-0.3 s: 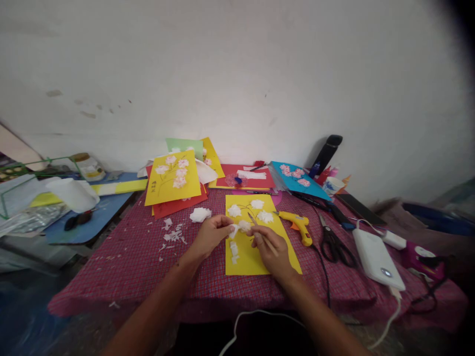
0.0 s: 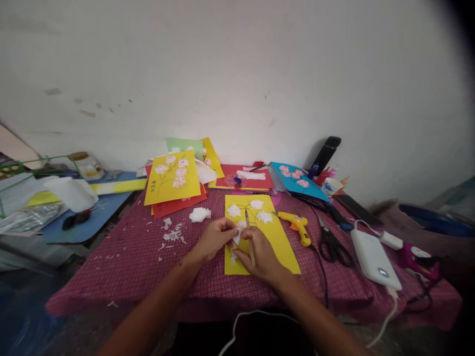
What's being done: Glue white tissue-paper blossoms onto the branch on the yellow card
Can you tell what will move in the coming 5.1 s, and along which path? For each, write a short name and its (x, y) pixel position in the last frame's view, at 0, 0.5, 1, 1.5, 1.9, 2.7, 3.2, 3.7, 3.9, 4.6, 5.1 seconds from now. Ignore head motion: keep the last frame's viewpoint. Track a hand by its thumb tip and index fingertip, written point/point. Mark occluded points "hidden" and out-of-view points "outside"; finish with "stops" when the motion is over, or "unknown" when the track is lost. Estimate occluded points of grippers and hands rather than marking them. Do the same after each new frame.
slim metal tweezers: (250, 237) (254, 237) (260, 236) (250, 247) (257, 238) (260, 234) (253, 236) (253, 236) (254, 236) (262, 234) (258, 228)
small white tissue piece: (237, 235) (237, 235) (228, 224) (226, 219) (222, 222) hidden hidden hidden hidden hidden hidden
small white tissue piece: hidden (241, 234) (246, 234) (235, 249) (243, 235) (235, 230) (233, 229) (233, 228) (233, 228) (238, 231) (235, 228)
left hand: (241, 231)/(237, 232) (242, 232)/(237, 232) (228, 222)/(228, 224) (227, 216)/(224, 219) (221, 222)/(224, 222) (236, 228)/(233, 232) (234, 223)/(233, 223) (234, 223)/(233, 223) (233, 223)/(232, 221) (237, 230)/(234, 224) (236, 229)/(232, 223)
right hand: (240, 249)/(242, 239) (248, 239)/(247, 240) (253, 242)/(252, 239) (245, 252)/(242, 250) (250, 242)/(249, 240) (255, 237)/(252, 228) (254, 237)/(246, 232) (253, 235)/(246, 232) (254, 235)/(246, 231) (259, 230)/(252, 230) (253, 230)/(250, 227)

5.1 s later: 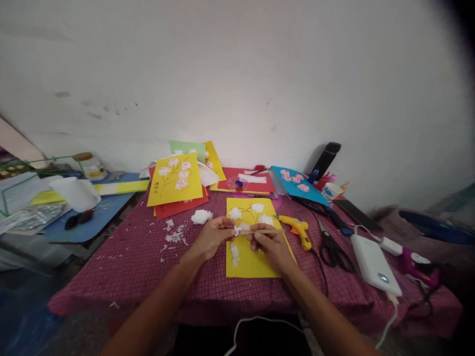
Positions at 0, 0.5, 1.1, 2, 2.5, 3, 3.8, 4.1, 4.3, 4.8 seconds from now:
slim metal tweezers: (260, 231) (261, 230) (261, 232) (261, 233) (270, 231) stops
small white tissue piece: (237, 230) (238, 234) (238, 234) (239, 235) (237, 234) (233, 234) (227, 234) (228, 234) (228, 235) (232, 240)
left hand: (238, 231)/(234, 225) (241, 236)/(237, 230) (240, 235)/(236, 229) (242, 237)/(237, 231) (238, 235)/(235, 229) (233, 240)/(237, 234) (221, 222)/(224, 219) (222, 236)/(230, 232) (225, 234)/(228, 235) (220, 238)/(231, 236)
right hand: (255, 233)/(252, 230) (254, 234)/(251, 229) (254, 233)/(254, 231) (254, 233)/(252, 233) (262, 230)/(261, 231) (262, 230)/(261, 231) stops

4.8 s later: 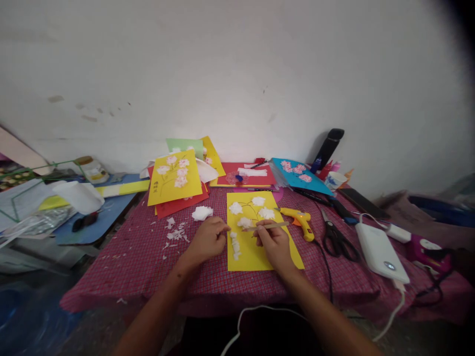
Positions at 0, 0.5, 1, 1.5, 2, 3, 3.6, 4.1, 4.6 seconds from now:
slim metal tweezers: (267, 226) (266, 227) (266, 227) (265, 228) (257, 233) (255, 231) (259, 228) (258, 230) (256, 232)
small white tissue piece: (218, 228) (218, 227) (217, 227) (222, 224) (231, 229) (230, 225) (233, 227) stops
left hand: (220, 233)/(231, 231) (217, 227)/(212, 229) (214, 229)/(217, 225) (215, 224)/(217, 224) (229, 229)/(230, 227) (230, 227)/(227, 222) (229, 224)/(228, 220) (234, 231)/(231, 226) (234, 233)/(231, 226)
right hand: (259, 225)/(258, 226) (259, 226)/(258, 227) (258, 226)/(258, 227) (257, 227)/(256, 227) (251, 233)/(246, 230) (251, 231)/(246, 229) (256, 228)/(252, 226) (254, 230)/(251, 229) (252, 232)/(249, 231)

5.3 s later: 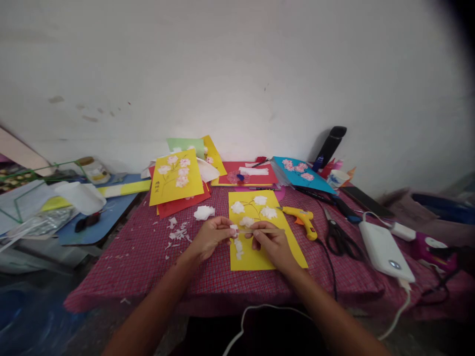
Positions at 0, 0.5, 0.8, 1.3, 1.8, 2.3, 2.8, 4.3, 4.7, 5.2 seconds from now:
slim metal tweezers: (258, 230) (259, 230) (260, 229) (259, 230) (259, 231) (259, 232) (259, 231) (265, 227) (273, 222) (270, 224)
right hand: (255, 230)/(252, 231) (253, 231)/(249, 230) (253, 229)/(248, 238) (254, 229)/(251, 233) (251, 228)/(247, 239) (252, 234)/(249, 237) (253, 234)/(251, 233) (261, 227)/(261, 227) (268, 221)/(268, 222) (266, 222)/(266, 223)

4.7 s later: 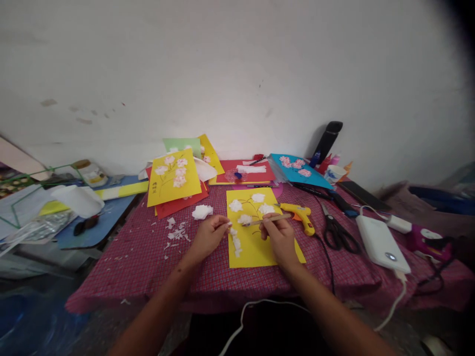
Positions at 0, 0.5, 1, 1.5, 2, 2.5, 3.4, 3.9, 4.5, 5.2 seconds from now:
small white tissue piece: (232, 229) (234, 231) (236, 238) stops
small white tissue piece: hidden hidden hidden hidden hidden hidden hidden hidden (200, 205) (242, 226)
left hand: (230, 224)/(231, 225) (231, 227)/(235, 229) (228, 236)/(241, 236) (229, 239)/(242, 240) (227, 234)/(239, 235) (208, 213)/(213, 210) (194, 215)/(203, 211) (195, 207)/(199, 205) (204, 206)/(204, 205) (243, 225)/(240, 228)
right hand: (264, 219)/(265, 220) (263, 219)/(263, 220) (263, 219)/(264, 220) (267, 217)/(268, 217) (267, 219)/(267, 217) (265, 220)/(265, 218) (262, 220)/(262, 220) (262, 220)/(260, 219) (262, 221)/(258, 215) (255, 228)/(252, 222)

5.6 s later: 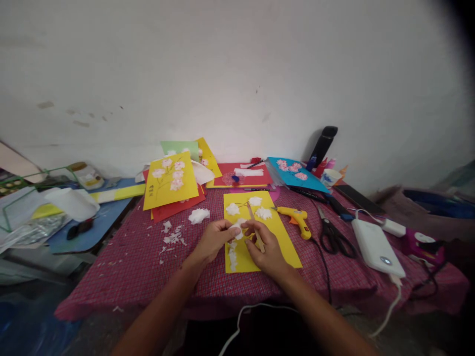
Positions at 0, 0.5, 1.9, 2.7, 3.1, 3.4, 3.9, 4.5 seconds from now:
small white tissue piece: (237, 232) (238, 235) (222, 225) hidden hidden hidden hidden hidden
small white tissue piece: hidden hidden (243, 234) (242, 236) (244, 235) (241, 234) (233, 225) (234, 222)
left hand: (239, 230)/(235, 234) (242, 234)/(237, 237) (221, 227)/(224, 228) (240, 236)/(241, 239) (240, 236)/(244, 237) (242, 240)/(244, 230) (232, 222)/(234, 225) (231, 221)/(232, 223)
right hand: (248, 241)/(246, 225) (245, 243)/(246, 233) (249, 238)/(249, 234) (250, 240)/(248, 233) (248, 239)/(251, 236) (249, 237)/(251, 235) (258, 232)/(251, 219) (252, 236)/(244, 230)

